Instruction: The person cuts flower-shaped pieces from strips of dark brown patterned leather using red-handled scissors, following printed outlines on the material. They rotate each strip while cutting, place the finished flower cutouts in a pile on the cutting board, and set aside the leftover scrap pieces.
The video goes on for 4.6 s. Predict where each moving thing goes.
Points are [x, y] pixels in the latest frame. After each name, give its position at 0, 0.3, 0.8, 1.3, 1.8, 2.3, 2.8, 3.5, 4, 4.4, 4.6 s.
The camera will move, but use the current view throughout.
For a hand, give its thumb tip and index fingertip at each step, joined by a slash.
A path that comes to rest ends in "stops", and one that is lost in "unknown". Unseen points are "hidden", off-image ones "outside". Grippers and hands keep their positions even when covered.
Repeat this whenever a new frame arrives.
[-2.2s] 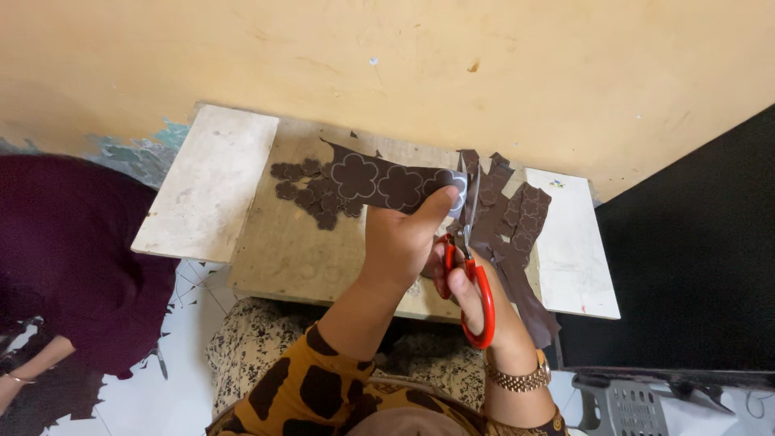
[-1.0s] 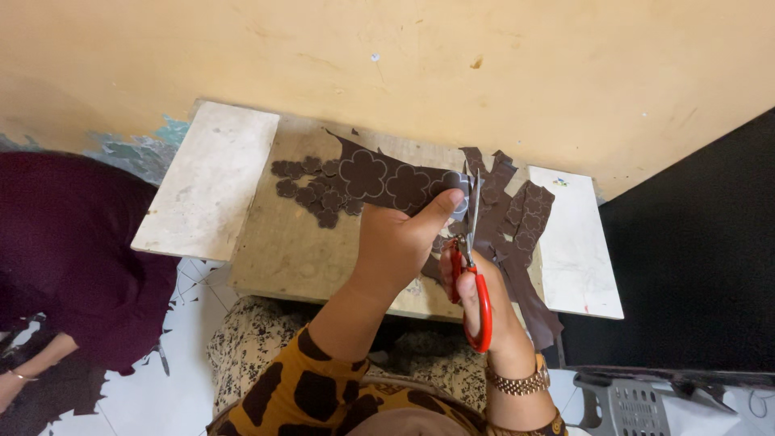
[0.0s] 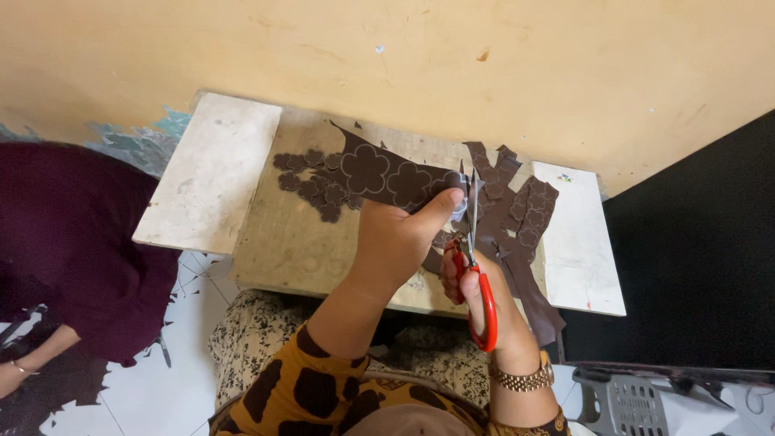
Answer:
brown leather strip with flower outlines: [403, 178] [402, 181] [410, 189] [418, 204] [421, 208] [416, 204] [410, 201] [401, 185] [399, 161] [405, 164] [412, 166]
left hand: [454, 194]/[452, 193] [455, 196]/[450, 198] [459, 203]/[454, 204] [466, 207]/[465, 212] [468, 203]/[466, 215] [461, 205]/[458, 204] [457, 199]/[456, 195] [450, 198]/[452, 201] [442, 187]/[446, 183] [457, 195]/[455, 181] [459, 200]/[456, 183]

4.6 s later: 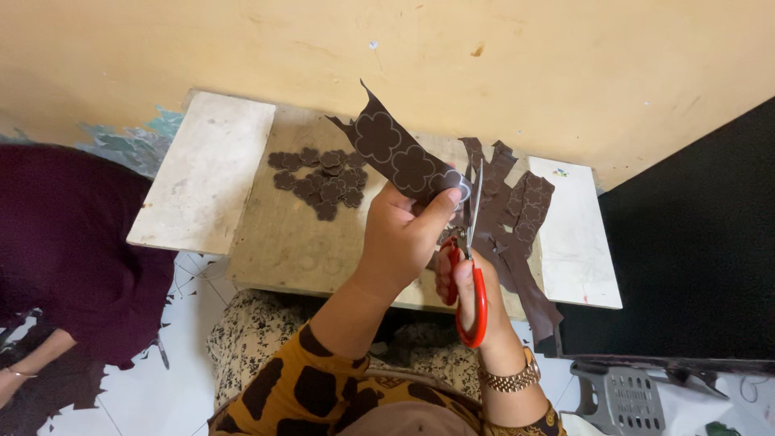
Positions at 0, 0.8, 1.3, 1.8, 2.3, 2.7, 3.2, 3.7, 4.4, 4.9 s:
red-handled scissors: [467, 252] [461, 256] [462, 259] [465, 259] [463, 263] [461, 263] [466, 263] [476, 265] [474, 260] [471, 258]
brown leather strip with flower outlines: [406, 161] [413, 141] [429, 143] [425, 144] [436, 141] [440, 140] [448, 144] [433, 158] [420, 172] [420, 161]
left hand: [453, 195]/[450, 177] [435, 183]/[439, 174] [444, 192]/[441, 177] [449, 202]/[451, 182] [439, 195]/[433, 156] [440, 196]/[434, 154] [446, 197]/[440, 158] [456, 205]/[457, 191] [459, 205]/[459, 194] [450, 197]/[454, 190]
right hand: [466, 261]/[442, 272] [456, 268]/[440, 283] [461, 274]/[436, 278] [463, 270]/[445, 286] [458, 275]/[449, 291] [457, 277]/[443, 284] [465, 275]/[448, 288] [482, 280]/[453, 291] [473, 268]/[451, 282] [464, 264]/[449, 282]

